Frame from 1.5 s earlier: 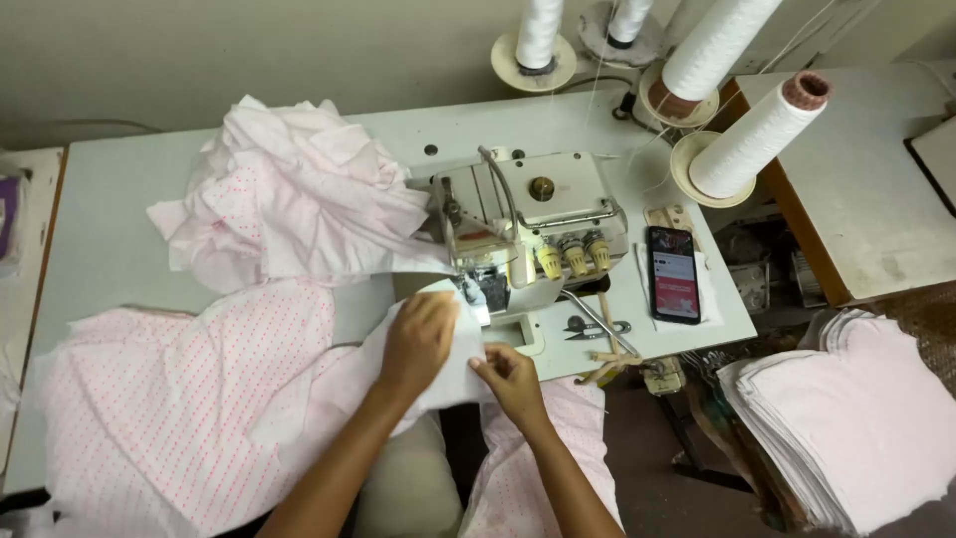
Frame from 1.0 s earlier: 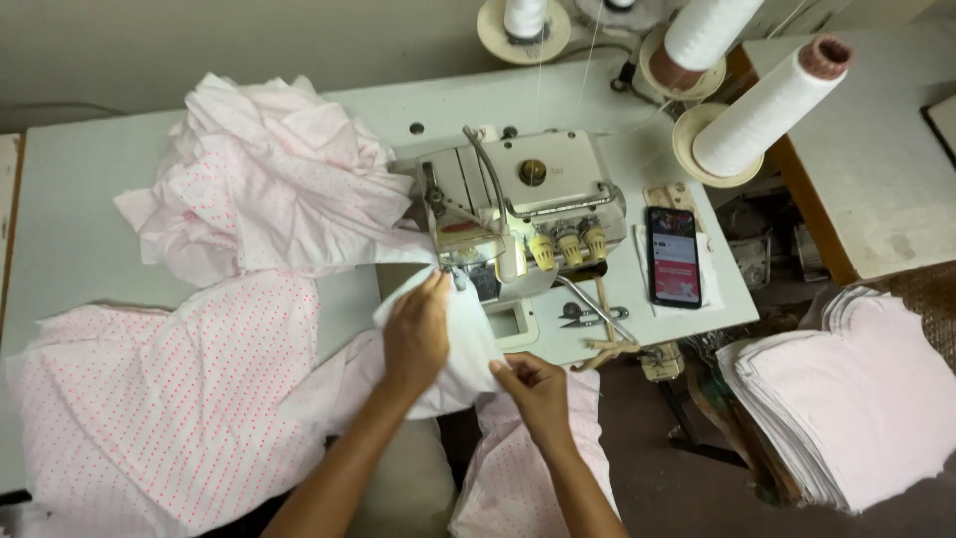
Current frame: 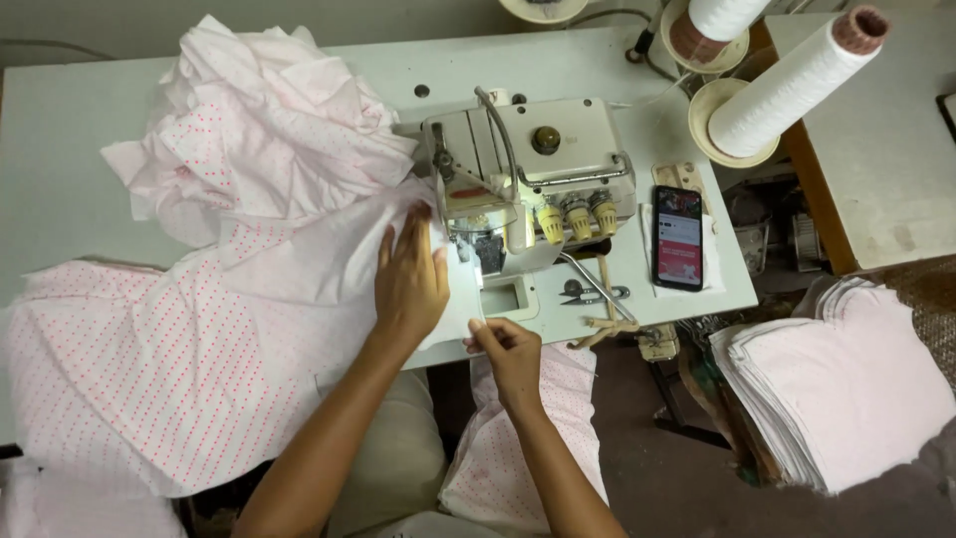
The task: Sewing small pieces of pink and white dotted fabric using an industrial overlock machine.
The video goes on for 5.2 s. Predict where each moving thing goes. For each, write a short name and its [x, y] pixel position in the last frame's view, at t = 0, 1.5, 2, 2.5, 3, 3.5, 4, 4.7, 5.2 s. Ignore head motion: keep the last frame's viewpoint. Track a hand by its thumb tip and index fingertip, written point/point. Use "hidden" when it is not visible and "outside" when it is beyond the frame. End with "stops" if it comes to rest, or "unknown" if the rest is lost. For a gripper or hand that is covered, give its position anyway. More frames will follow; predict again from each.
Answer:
heap of sewn pink dotted fabric: [261, 134] [134, 138] [119, 152] stops
layered pink dotted fabric piece: [351, 284] [377, 226] [369, 224] [375, 174] stops
large pink dotted fabric panel: [149, 377] [149, 377] [149, 377] [149, 377] [134, 378] [162, 370] [133, 388] [279, 411] [295, 371]
left hand: [443, 251]/[425, 211] [46, 141]/outside [352, 226]/[348, 208] [283, 276]/[261, 260] [265, 253]/[249, 269] [128, 411]/[125, 401] [146, 401]/[147, 400] [414, 282]/[419, 253] [454, 297]/[438, 258]
right hand: [468, 320]/[465, 329] [492, 279]/[500, 308] [486, 282]/[487, 305] [490, 287]/[488, 308] [400, 357]/[412, 382] [357, 371]/[369, 390] [228, 405]/[221, 361] [426, 397]/[445, 418] [534, 385]/[530, 373]

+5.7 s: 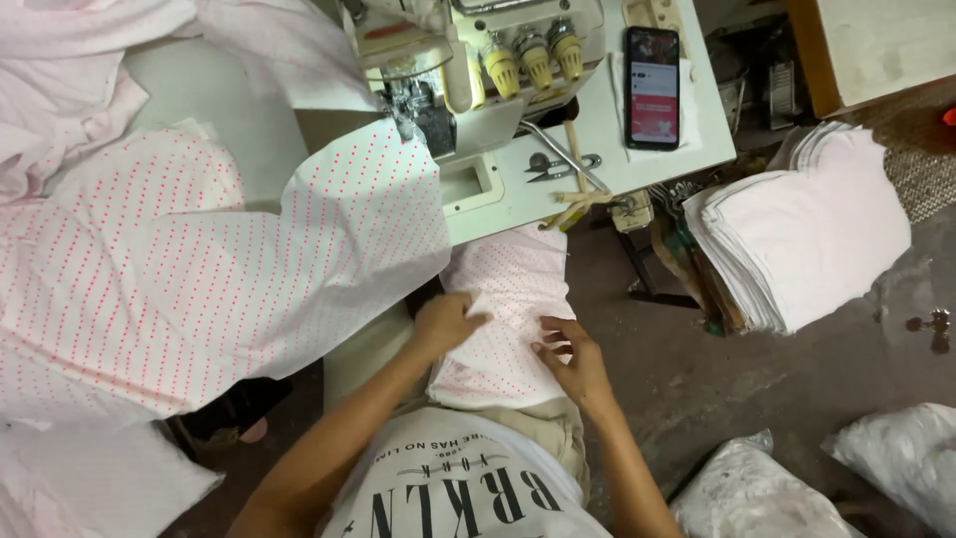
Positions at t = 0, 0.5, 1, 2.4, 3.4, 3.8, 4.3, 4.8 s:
large pink dotted fabric panel: [254, 284] [254, 284] [254, 284] [194, 296] [197, 325] [174, 309] [267, 288] [358, 232]
small pink dotted fabric piece: [503, 332] [510, 327] [598, 273] [363, 261] [342, 328] [307, 347] [373, 227] [395, 200]
left hand: [487, 318]/[471, 317] [498, 268]/[494, 257] [569, 267]/[563, 250] [359, 175]/[353, 177] [223, 295]/[220, 282] [131, 156]/[159, 167] [392, 162]/[393, 149] [374, 124]/[373, 112]
right hand: [535, 347]/[541, 321] [561, 327]/[561, 316] [657, 301]/[654, 291] [415, 282]/[412, 279] [520, 303]/[520, 296] [478, 378]/[494, 358] [413, 214]/[417, 201] [441, 227]/[442, 232]

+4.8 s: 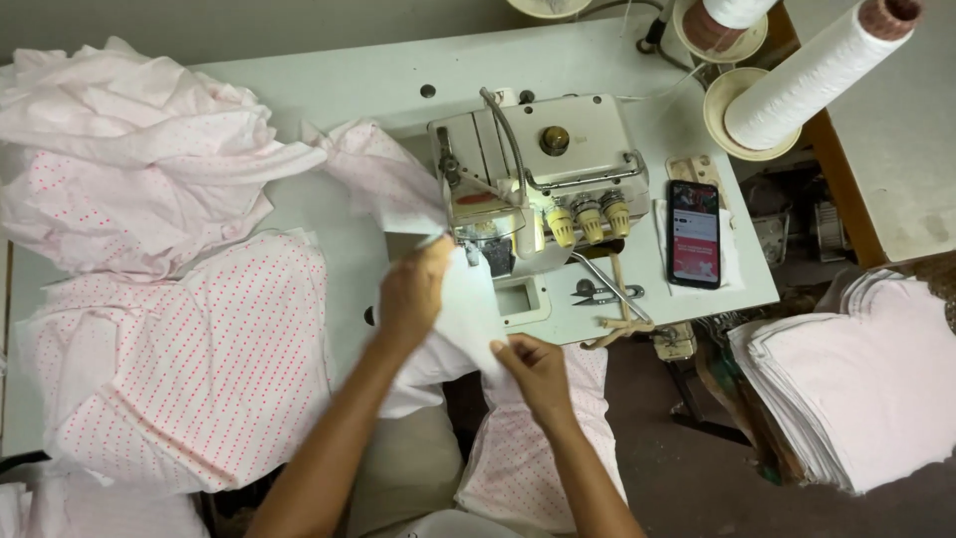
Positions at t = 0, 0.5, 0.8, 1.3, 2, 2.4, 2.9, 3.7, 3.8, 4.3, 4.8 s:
large pink dotted fabric panel: [418, 344] [380, 313] [335, 308] [345, 237] [328, 160] [343, 159] stops
small pink dotted fabric piece: [456, 321] [420, 313] [422, 307] [417, 235] [376, 180] hidden hidden hidden hidden hidden hidden
large pink dotted fabric panel: [182, 366] [182, 366] [182, 366] [182, 366] [182, 366] [185, 376] [206, 353] [314, 385] [322, 378] stops
left hand: [446, 256]/[447, 246] [322, 302]/[303, 264] [458, 300]/[440, 255] [423, 197]/[397, 158] [264, 172]/[212, 113] [279, 295]/[280, 289] [153, 362]/[159, 357] [444, 302]/[445, 269] [453, 290]/[450, 257] [461, 491]/[476, 490] [490, 472]/[486, 472]
right hand: [492, 347]/[492, 352] [479, 324]/[481, 331] [488, 363]/[487, 372] [474, 287]/[480, 317] [509, 370]/[522, 407] [451, 371]/[462, 400] [252, 403]/[246, 363] [465, 416]/[462, 425] [476, 404]/[473, 406] [560, 423]/[552, 416] [534, 485]/[529, 473]

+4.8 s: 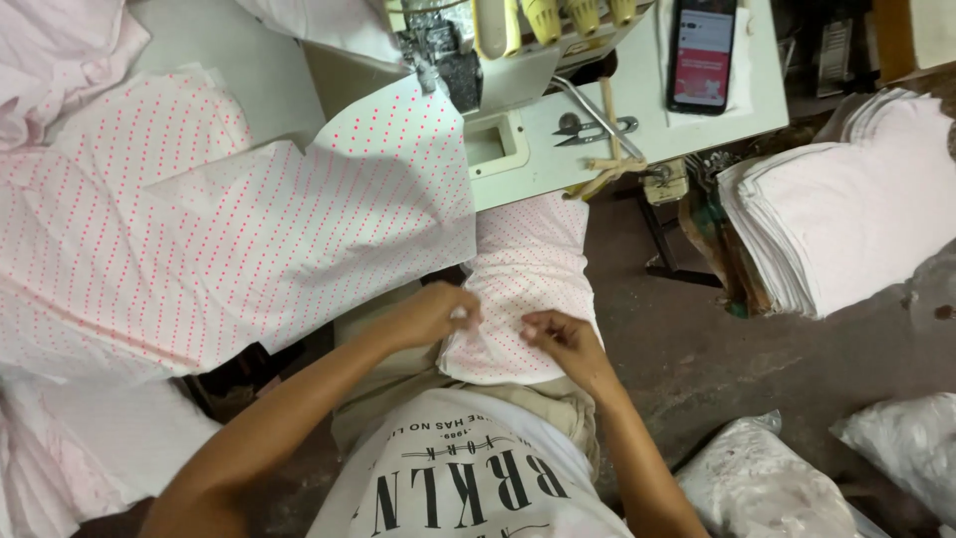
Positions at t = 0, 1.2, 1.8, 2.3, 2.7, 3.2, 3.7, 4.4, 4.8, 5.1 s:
large pink dotted fabric panel: [269, 239] [257, 231] [238, 289] [249, 291] [250, 271] [277, 244] [337, 212] [243, 157] [272, 92] [276, 43]
small pink dotted fabric piece: [518, 306] [403, 222] [328, 308] [368, 311] [328, 311] [395, 196] [406, 180] [369, 147] [346, 62] [335, 32]
left hand: [477, 327]/[473, 327] [435, 106]/[408, 87] [208, 238]/[210, 253] [214, 272]/[219, 258] [97, 64]/[134, 73] [417, 127]/[416, 113] [384, 70]/[388, 48] [410, 137]/[394, 76] [377, 37]/outside [304, 4]/outside
right hand: [523, 334]/[517, 323] [462, 215]/[469, 210] [479, 315]/[476, 299] [519, 299]/[526, 297] [477, 355]/[502, 351] [435, 185]/[439, 182] [460, 198]/[461, 197] [448, 198]/[446, 203] [433, 122]/[430, 145] [444, 140]/[440, 170]

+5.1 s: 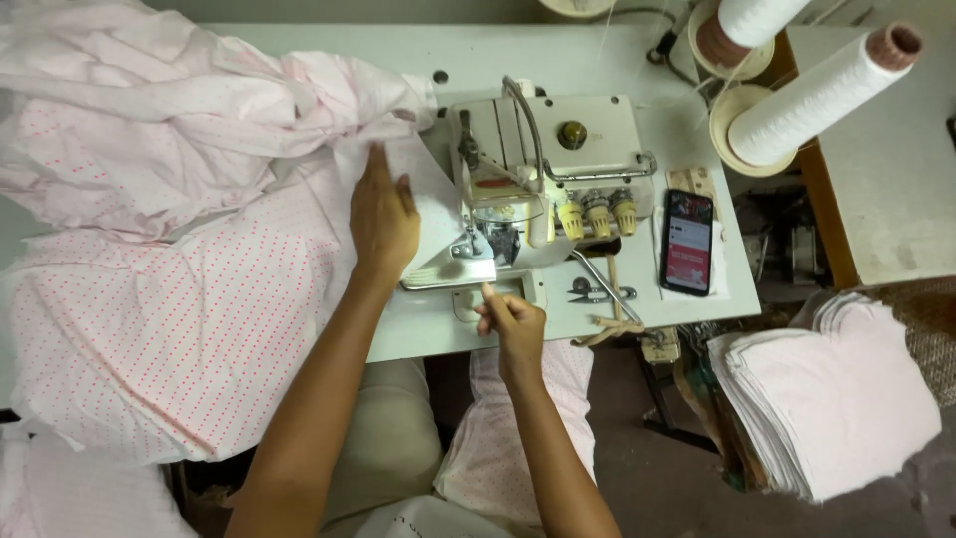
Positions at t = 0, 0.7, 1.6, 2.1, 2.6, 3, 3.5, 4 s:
large pink dotted fabric panel: [373, 202] [384, 120] stops
small pink dotted fabric piece: [418, 202] [404, 144] hidden hidden hidden hidden hidden hidden
large pink dotted fabric panel: [164, 329] [164, 329] [97, 385] [303, 373] [355, 354] stops
small pink dotted fabric piece: [511, 433] [511, 433] [511, 433] [511, 433] [511, 433] [520, 436] [598, 389] [427, 471]
left hand: [401, 181]/[376, 146] [249, 139]/[254, 154] [14, 301]/[9, 311] [437, 273]/[443, 248] [469, 372]/[470, 369] [454, 487]/[448, 488] [543, 372]/[560, 369] [389, 364]/[379, 364]
right hand: [485, 288]/[478, 310] [501, 361]/[501, 391] [173, 432]/[172, 435] [459, 383]/[479, 411] [532, 391]/[531, 382] [548, 440]/[547, 432] [660, 425]/[657, 413] outside

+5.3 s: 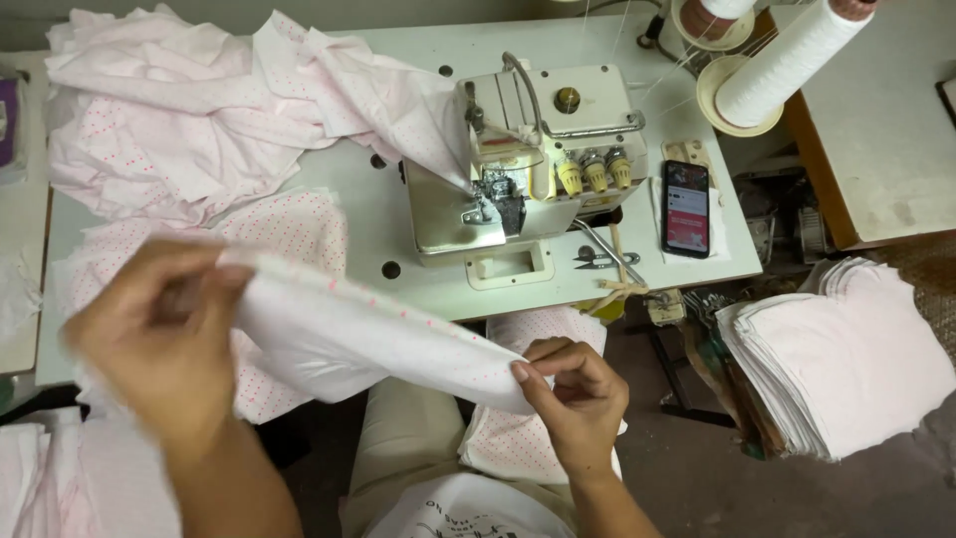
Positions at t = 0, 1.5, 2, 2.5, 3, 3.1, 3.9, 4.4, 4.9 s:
large pink dotted fabric panel: [306, 336] [396, 280] [357, 241] [365, 199] [356, 120] [346, 88] [376, 112] stops
small pink dotted fabric piece: [388, 341] [443, 268] [441, 235] [425, 180] [392, 139] [391, 114] hidden hidden hidden
large pink dotted fabric panel: [209, 284] [209, 284] [209, 284] [209, 284] [209, 284] [209, 284] [190, 322] [72, 353] [331, 315]
left hand: [239, 253]/[226, 259] [371, 269]/[360, 239] [467, 214]/[452, 174] [414, 153]/[387, 120] [284, 124]/[268, 97] [271, 81]/[273, 65] [317, 247]/[306, 253] [143, 236]/[131, 258] [458, 243]/[461, 215]
right hand: [515, 369]/[533, 377] [488, 271]/[489, 266] [494, 283]/[493, 288] [493, 240]/[498, 268] [532, 319]/[546, 352] [521, 324]/[536, 354] [309, 300]/[311, 255] [235, 372]/[229, 367] [481, 348]/[512, 372]

